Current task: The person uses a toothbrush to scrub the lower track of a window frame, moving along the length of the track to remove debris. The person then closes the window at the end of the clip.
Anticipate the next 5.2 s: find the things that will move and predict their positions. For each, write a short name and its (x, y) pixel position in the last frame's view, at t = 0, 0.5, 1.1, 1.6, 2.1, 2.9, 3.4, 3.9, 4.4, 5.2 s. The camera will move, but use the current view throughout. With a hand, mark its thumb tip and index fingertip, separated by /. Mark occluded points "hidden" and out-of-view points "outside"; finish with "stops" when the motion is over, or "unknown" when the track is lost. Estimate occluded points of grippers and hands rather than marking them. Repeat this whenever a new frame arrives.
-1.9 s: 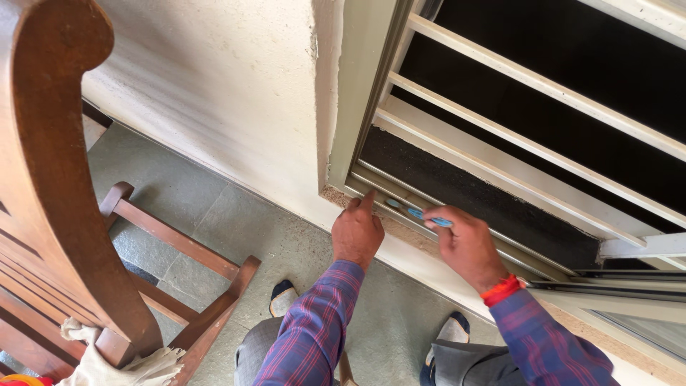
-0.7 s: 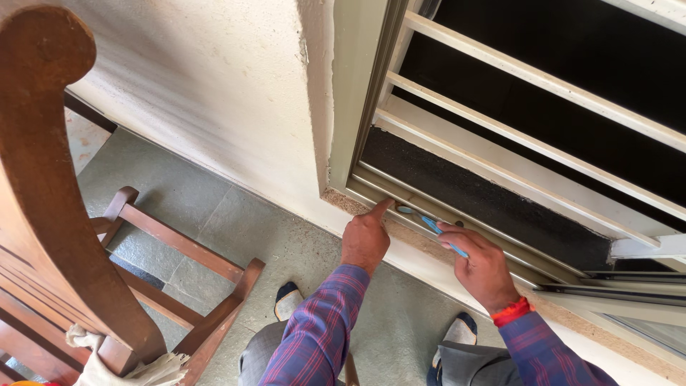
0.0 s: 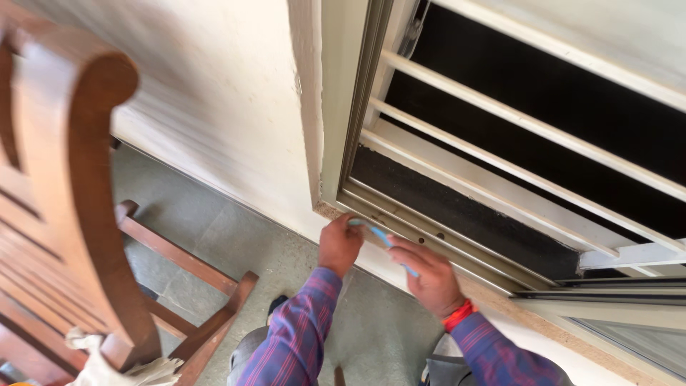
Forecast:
blue toothbrush: (384, 238) (357, 270) (380, 282) (400, 290) (447, 247) (423, 228) (435, 226) (422, 205) (387, 194) (398, 192)
left hand: (355, 226)/(358, 218) (314, 266)/(318, 234) (332, 284)/(332, 257) (336, 279)/(361, 253) (350, 255)/(353, 216) (349, 239)/(363, 214) (353, 219)/(343, 198) (348, 225)/(345, 203) (350, 262)/(354, 212) (344, 254)/(356, 206)
right hand: (408, 257)/(391, 249) (370, 284)/(365, 273) (393, 282)/(389, 277) (412, 288)/(407, 282) (458, 252)/(456, 243) (428, 226)/(428, 223) (442, 223)/(442, 220) (428, 207)/(425, 204) (390, 183)/(388, 182) (405, 197)/(403, 192)

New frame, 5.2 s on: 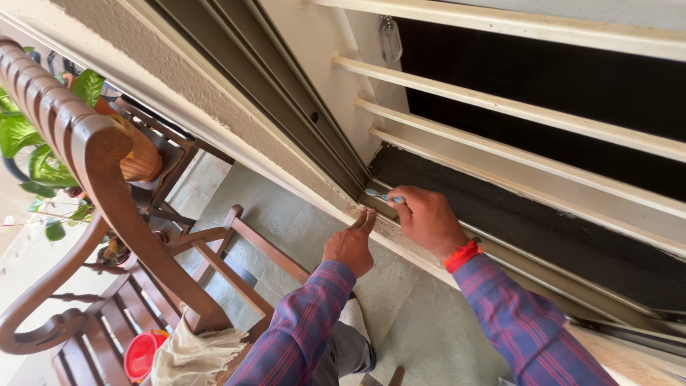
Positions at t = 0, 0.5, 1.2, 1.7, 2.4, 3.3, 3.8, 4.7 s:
blue toothbrush: (386, 197) (376, 202) (392, 217) (396, 225) (427, 233) (417, 230) (405, 238) (467, 258)
left hand: (355, 256)/(372, 210) (354, 252)/(372, 211) (360, 245)/(369, 214) (362, 243)/(369, 214) (363, 241)/(368, 211) (368, 232)/(367, 213) (368, 235)/(371, 210) (387, 252)/(401, 218)
right hand: (395, 203)/(392, 197) (378, 203)/(379, 200) (405, 216)/(399, 212) (422, 229)/(404, 224) (448, 234)/(434, 228) (426, 220)/(421, 220) (426, 249)/(413, 241) (486, 257)/(479, 250)

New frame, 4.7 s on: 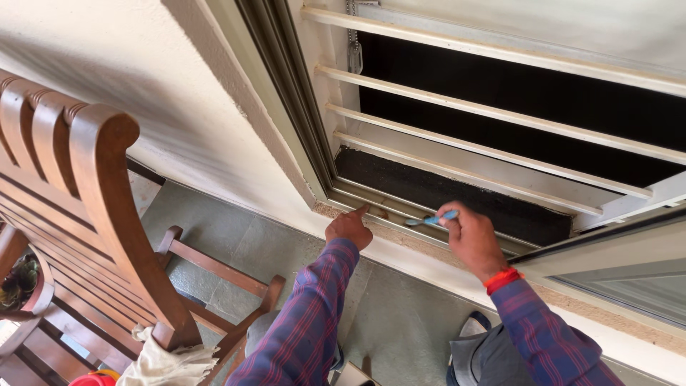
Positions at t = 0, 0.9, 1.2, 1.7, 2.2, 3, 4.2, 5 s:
blue toothbrush: (431, 220) (411, 216) (412, 217) (401, 212) (394, 217) (399, 220) (424, 215) (429, 206)
left hand: (358, 231)/(366, 202) (358, 229)/(370, 201) (358, 228)/(370, 201) (357, 229)/(371, 202) (357, 230)/(370, 199) (356, 230)/(368, 200) (364, 203)/(363, 202) (370, 208)/(372, 192)
right hand: (445, 216)/(439, 211) (428, 223)/(418, 215) (429, 221)/(420, 214) (411, 209)/(403, 206) (413, 233)/(401, 220) (408, 228)/(406, 220) (431, 222)/(432, 215) (435, 212)/(437, 206)

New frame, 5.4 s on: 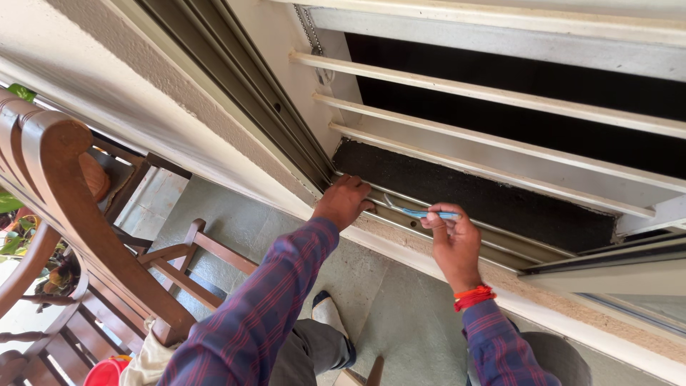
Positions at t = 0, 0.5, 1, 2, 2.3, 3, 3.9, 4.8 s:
blue toothbrush: (419, 213) (408, 220) (396, 215) (387, 212) (366, 235) (395, 219) (390, 217) (397, 217)
left hand: (373, 207)/(366, 193) (370, 222)/(370, 204) (371, 223)/(370, 207) (365, 221)/(357, 207) (331, 260)/(329, 251) (352, 239)/(345, 211) (359, 238)/(351, 199) (363, 233)/(353, 197)
right hand: (430, 216)/(431, 211) (422, 221)/(420, 213) (411, 223)/(406, 213) (408, 226)/(397, 219) (383, 245)/(374, 240) (409, 224)/(404, 217) (401, 222)/(398, 216) (407, 220)/(405, 213)

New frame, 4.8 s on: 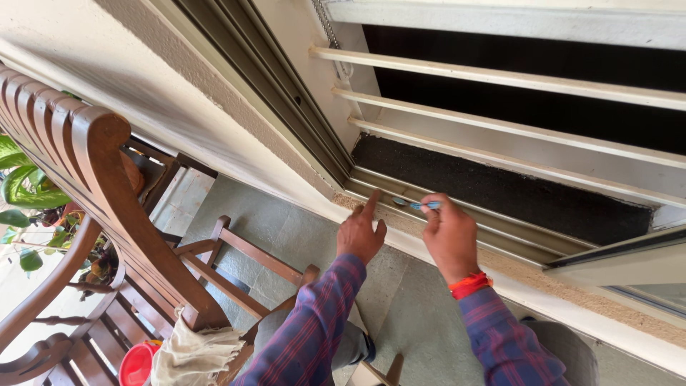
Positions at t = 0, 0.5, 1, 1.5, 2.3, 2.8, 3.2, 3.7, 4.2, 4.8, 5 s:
blue toothbrush: (417, 206) (393, 231) (403, 206) (416, 205) (417, 221) (450, 215) (453, 223) (448, 221) (439, 217) (425, 209) (421, 209)
left hand: (382, 223)/(373, 187) (357, 240)/(367, 226) (363, 233)/(373, 203) (370, 237)/(377, 208) (384, 237)/(371, 218) (381, 228)/(383, 205) (386, 227)/(385, 196) (389, 226)/(385, 193) (394, 221)/(389, 191) (399, 219)/(397, 194) (402, 215)/(397, 196)
right hand: (426, 208)/(425, 201) (401, 225)/(400, 222) (419, 220)/(410, 212) (430, 210)/(426, 202) (422, 220)/(420, 215) (460, 217)/(461, 210) (460, 225)/(460, 218) (454, 222)/(456, 217) (445, 220)/(448, 216) (429, 211)/(433, 207) (426, 210)/(430, 207)

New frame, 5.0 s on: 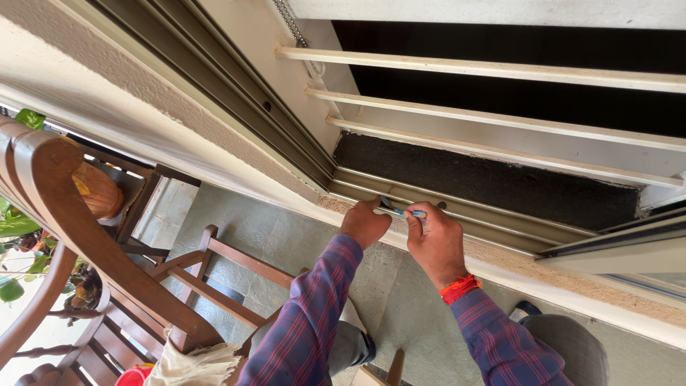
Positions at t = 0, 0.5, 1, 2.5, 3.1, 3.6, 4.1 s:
blue toothbrush: (401, 211) (417, 210) (407, 211) (378, 232) (430, 199) (452, 200) (439, 213)
left hand: (385, 217)/(379, 199) (382, 207)/(367, 210) (375, 199)/(367, 203) (341, 250)/(349, 235) (361, 229)/(350, 198) (355, 239)/(351, 194) (355, 241)/(350, 195)
right hand: (406, 213)/(410, 209) (423, 204)/(424, 202) (414, 209)/(412, 205) (394, 231)/(391, 226) (438, 200)/(447, 190) (455, 198)/(465, 188) (441, 208)/(448, 206)

